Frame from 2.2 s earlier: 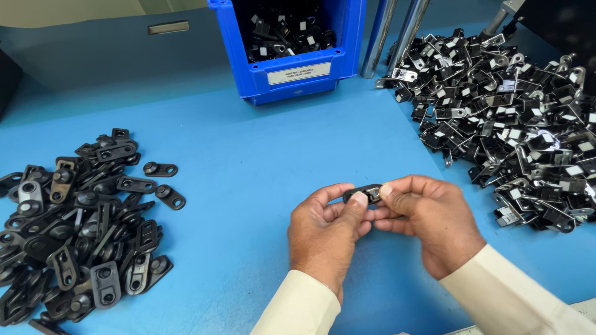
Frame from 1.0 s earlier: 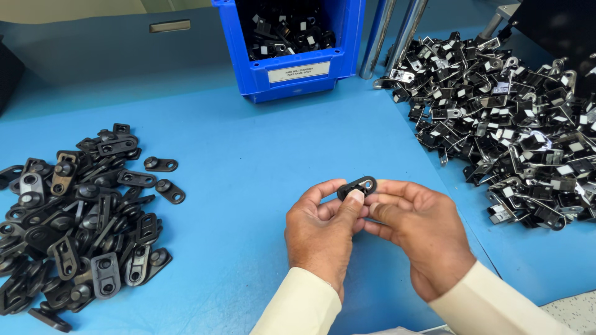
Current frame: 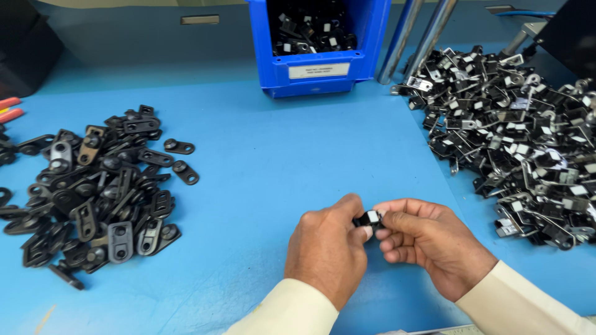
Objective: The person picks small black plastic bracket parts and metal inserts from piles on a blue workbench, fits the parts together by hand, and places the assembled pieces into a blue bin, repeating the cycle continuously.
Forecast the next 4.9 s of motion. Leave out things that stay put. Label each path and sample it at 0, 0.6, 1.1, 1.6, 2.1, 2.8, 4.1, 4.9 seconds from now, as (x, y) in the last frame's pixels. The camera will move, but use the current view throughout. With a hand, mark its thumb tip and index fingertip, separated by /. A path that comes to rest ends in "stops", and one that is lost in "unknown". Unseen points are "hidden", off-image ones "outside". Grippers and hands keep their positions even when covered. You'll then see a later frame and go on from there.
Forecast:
black oval plastic part: (179, 147) (179, 147) (179, 147) (184, 147) (349, 204) (345, 208) (360, 208) (360, 206)
metal angle bracket with white pad: (401, 90) (401, 90) (399, 135) (397, 186) (393, 186) (382, 197) (370, 205) (367, 207)
left hand: (363, 226)/(359, 225) (202, 183)/(205, 176) (150, 147)/(155, 136) (186, 134)/(164, 135) (337, 198)/(342, 185) (334, 205)/(330, 197) (359, 214)/(353, 209) (361, 212)/(351, 203)
right hand: (388, 212)/(378, 216) (401, 135)/(398, 126) (386, 92)/(388, 88) (402, 210)/(403, 202) (391, 195)/(398, 178) (382, 208)/(386, 191) (366, 213)/(370, 191) (376, 201)/(374, 202)

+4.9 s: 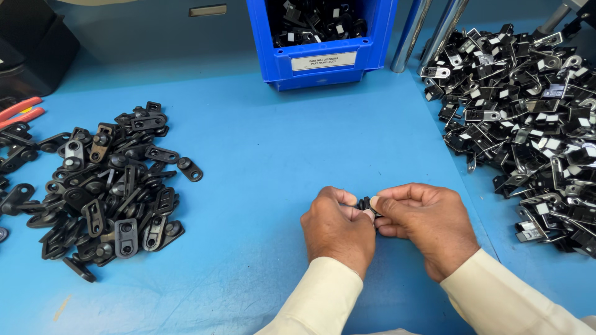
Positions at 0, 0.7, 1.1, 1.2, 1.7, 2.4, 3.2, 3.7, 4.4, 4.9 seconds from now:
black oval plastic part: (363, 206) (364, 200) (368, 212) (366, 212) (350, 193) (355, 187) (378, 194) (373, 188) (380, 196) (369, 203)
metal angle bracket with white pad: (371, 207) (369, 198) (372, 208) (368, 208) (350, 191) (353, 187) (381, 197) (373, 188) (380, 193) (371, 202)
left hand: (363, 214)/(353, 203) (373, 208)/(361, 187) (375, 215)/(366, 196) (370, 214)/(362, 197) (356, 198)/(340, 181) (361, 188)/(335, 180) (381, 192)/(373, 188) (368, 186)/(362, 189) (359, 195)/(351, 192) (370, 216)/(365, 204)
right hand: (381, 201)/(379, 201) (388, 192)/(383, 208) (384, 202)/(384, 216) (381, 203)/(381, 214) (380, 219)/(379, 213) (375, 207)/(374, 193) (392, 196)/(386, 204) (403, 180)/(389, 198) (401, 186)/(395, 186) (393, 194)/(390, 194)

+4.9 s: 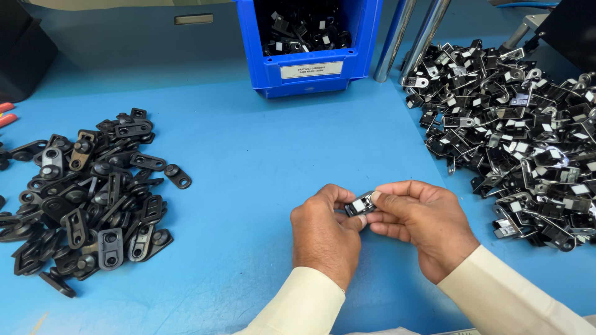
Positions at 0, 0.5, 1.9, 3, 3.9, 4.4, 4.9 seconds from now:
black oval plastic part: (359, 206) (335, 228) hidden hidden hidden hidden hidden
metal angle bracket with white pad: (361, 205) (337, 226) hidden hidden hidden hidden hidden
black oval plastic part: (178, 176) (178, 176) (320, 209) (329, 219) (359, 218) (352, 210) (364, 204)
metal angle bracket with white pad: hidden hidden (436, 140) (395, 176) (366, 208) (364, 215) (369, 208)
left hand: (362, 218)/(356, 206) (337, 239)/(329, 227) (317, 197)/(317, 194) (317, 225)/(312, 223) (347, 209)/(342, 214) (346, 213)/(345, 214) (364, 213)/(361, 202)
right hand: (382, 196)/(379, 196) (348, 216)/(343, 223) (441, 143)/(449, 130) (387, 183)/(393, 167) (367, 218)/(369, 198) (364, 226)/(357, 203) (375, 205)/(369, 201)

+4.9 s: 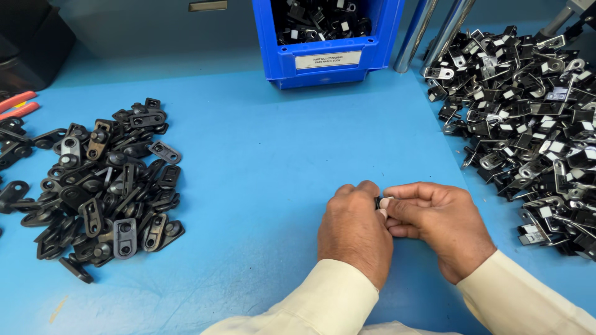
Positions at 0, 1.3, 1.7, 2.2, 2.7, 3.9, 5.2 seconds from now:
black oval plastic part: (378, 204) (379, 206) (372, 209) (365, 213) (358, 202) (360, 196) (386, 198)
metal angle bracket with white pad: (384, 207) (382, 203) (375, 206) (368, 210) (358, 199) (358, 195) (383, 200)
left hand: (378, 213)/(375, 201) (389, 217)/(376, 192) (381, 222)/(368, 196) (370, 216)/(360, 197) (365, 211)/(356, 185) (369, 197)/(344, 188) (380, 195)/(370, 198)
right hand: (390, 205)/(384, 199) (393, 197)/(391, 214) (389, 205)/(387, 223) (385, 203)/(376, 218) (386, 217)/(379, 222) (385, 212)/(375, 207) (394, 201)/(388, 197)

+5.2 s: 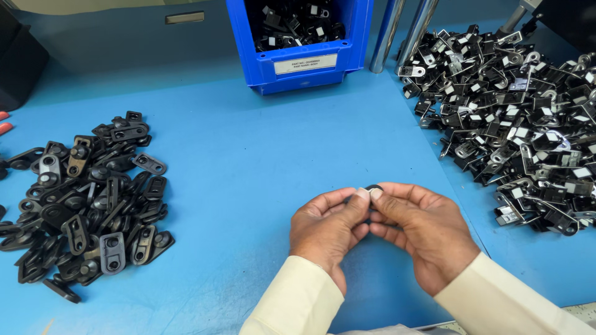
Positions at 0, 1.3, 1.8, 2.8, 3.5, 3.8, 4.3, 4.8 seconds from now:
black oval plastic part: (150, 164) (150, 164) (206, 184) (326, 226) (328, 223) (329, 222) (363, 216) (376, 212)
metal angle bracket with white pad: hidden hidden hidden (406, 177) (420, 170) (410, 179) (396, 188) (386, 206)
left hand: (364, 188)/(356, 192) (269, 203)/(267, 193) (154, 172)/(142, 151) (316, 216)/(318, 212) (317, 219)/(314, 213) (317, 218)/(311, 212) (344, 203)/(342, 209) (365, 211)/(360, 221)
right hand: (379, 193)/(372, 191) (356, 87)/(351, 79) (391, 194)/(383, 190) (432, 165)/(426, 158) (406, 176)/(414, 156) (407, 187)/(415, 171) (403, 203)/(402, 181) (388, 217)/(393, 196)

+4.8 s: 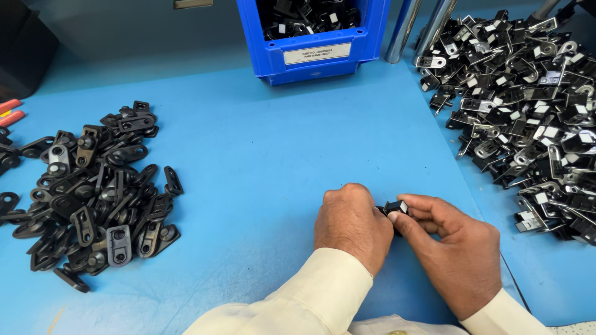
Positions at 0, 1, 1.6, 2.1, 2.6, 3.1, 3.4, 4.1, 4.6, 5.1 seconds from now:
black oval plastic part: (386, 214) (378, 208) (381, 216) (382, 219) (376, 212) (370, 204) (379, 210) (365, 208) (361, 203) (373, 207)
metal angle bracket with white pad: (397, 207) (385, 207) (385, 212) (384, 217) (381, 209) (377, 200) (381, 206) (365, 205) (361, 200) (377, 206)
left hand: (374, 212)/(369, 223) (384, 214)/(381, 200) (388, 218)/(368, 204) (369, 211)/(356, 192) (381, 229)/(372, 199) (373, 217)/(360, 189) (387, 218)/(375, 192) (373, 215)/(361, 195) (368, 208)/(357, 185) (375, 202)/(361, 191)
right hand: (399, 220)/(404, 197) (401, 204)/(391, 202) (395, 204)/(388, 199) (388, 208)/(386, 199) (384, 205)/(379, 198) (394, 201)/(386, 195) (397, 198)/(388, 216) (386, 227)/(382, 214) (383, 211)/(373, 217) (392, 197)/(384, 205)

